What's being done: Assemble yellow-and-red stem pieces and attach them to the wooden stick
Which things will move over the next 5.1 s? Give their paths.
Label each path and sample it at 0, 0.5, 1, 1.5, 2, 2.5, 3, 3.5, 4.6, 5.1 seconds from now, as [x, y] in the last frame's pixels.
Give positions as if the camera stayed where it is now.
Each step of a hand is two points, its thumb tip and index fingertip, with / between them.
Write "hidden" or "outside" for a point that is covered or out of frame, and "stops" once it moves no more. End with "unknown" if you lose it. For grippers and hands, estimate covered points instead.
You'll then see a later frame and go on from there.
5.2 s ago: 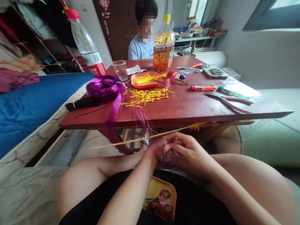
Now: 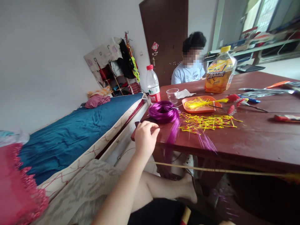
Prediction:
thin dark brown strand: [154, 130] [211, 224] hidden hidden hidden hidden hidden hidden hidden hidden
left hand: [158, 131]/[161, 131] [210, 215]/[200, 213] outside outside outside outside outside outside outside outside

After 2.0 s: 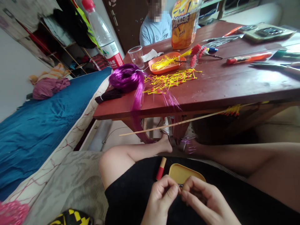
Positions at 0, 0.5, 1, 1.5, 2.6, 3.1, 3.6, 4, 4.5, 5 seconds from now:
left hand: [179, 184]/[179, 197] [178, 185]/[178, 198] [180, 187]/[180, 200] [182, 189]/[180, 202] [180, 188]/[180, 203] [181, 188]/[179, 202] [181, 186]/[180, 202] [180, 186]/[180, 202] [162, 174]/[162, 187] [159, 175]/[161, 187]
right hand: [181, 189]/[187, 201] [181, 190]/[188, 202] [181, 195]/[189, 202] [180, 196]/[188, 201] [178, 189]/[187, 200] [178, 189]/[187, 200] [180, 187]/[187, 199] [181, 187]/[187, 198] [181, 183]/[179, 187] [181, 192]/[175, 195]

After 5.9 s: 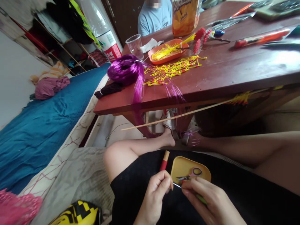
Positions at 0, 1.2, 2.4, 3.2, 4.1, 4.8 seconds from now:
thin dark brown strand: [172, 184] [174, 183] [177, 191] hidden [174, 182] [175, 182]
green-handled pointed tool: [194, 194] [185, 190] hidden hidden hidden hidden
left hand: [170, 175]/[171, 189] [171, 178]/[171, 190] [174, 185]/[172, 198] [165, 172]/[165, 185] [169, 171]/[170, 187] [172, 176]/[171, 193]
right hand: [184, 189]/[182, 195] [186, 188]/[182, 197] [183, 193]/[188, 204] [184, 182]/[187, 191] [177, 180]/[183, 195] [178, 184]/[183, 197]

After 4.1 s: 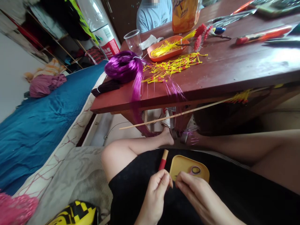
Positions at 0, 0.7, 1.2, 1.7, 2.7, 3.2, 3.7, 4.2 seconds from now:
small pink-handled scissors: [190, 174] [190, 174] [190, 174] [190, 174] [190, 174] [190, 174] [185, 178] hidden
left hand: [168, 171]/[169, 187] [171, 176]/[170, 192] [172, 176]/[171, 192] [172, 175]/[171, 192] [172, 177]/[171, 193] [174, 178]/[173, 193] [170, 172]/[172, 188] [172, 173]/[175, 192]
right hand: [177, 180]/[182, 195] [178, 184]/[182, 197] [178, 185]/[183, 198] [178, 184]/[183, 196] [178, 185]/[183, 197] [177, 183]/[183, 195] [180, 179]/[180, 181] [182, 179]/[180, 186]

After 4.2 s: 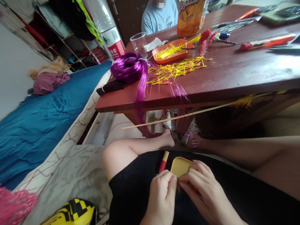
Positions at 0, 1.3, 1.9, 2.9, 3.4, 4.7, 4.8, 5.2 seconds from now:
thin dark brown strand: hidden hidden [158, 164] hidden hidden [167, 198] [167, 198] [162, 195]
small pink-handled scissors: hidden [181, 182] [182, 182] [191, 188] stops
red lighter: hidden hidden [182, 186] [184, 186] [198, 166] [184, 176] [184, 176] [188, 180]
left hand: [174, 174]/[176, 193] [175, 181]/[177, 189] [171, 180]/[175, 189] [164, 179]/[165, 190] [160, 181]/[162, 206] [165, 177]/[167, 202] [164, 177]/[167, 202] [160, 172]/[163, 196]
right hand: [184, 180]/[182, 187] [187, 186]/[185, 188] [187, 191]/[187, 193] [192, 185]/[186, 185] [194, 167]/[188, 171] [182, 170]/[178, 183] [182, 169]/[179, 182] [192, 178]/[187, 180]

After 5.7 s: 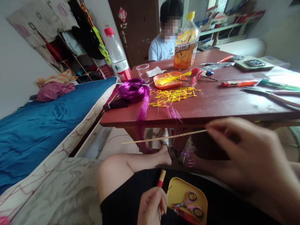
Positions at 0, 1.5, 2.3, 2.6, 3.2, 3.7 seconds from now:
thin dark brown strand: [160, 209] hidden [187, 199] [184, 190] [191, 199] [187, 192]
yellow stem piece with red tips: hidden [183, 194] [195, 188] [192, 217] [191, 207] [190, 201]
left hand: [159, 189]/[162, 215] [168, 179]/[173, 205] [188, 207]/[187, 214] [185, 202]/[185, 211] [192, 212]/[194, 222] [191, 205]/[191, 217]
right hand: [204, 132]/[200, 134] [189, 199]/[182, 208] [202, 188]/[200, 201] [205, 213]/outside [190, 200]/[196, 222] [189, 201]/[187, 209]

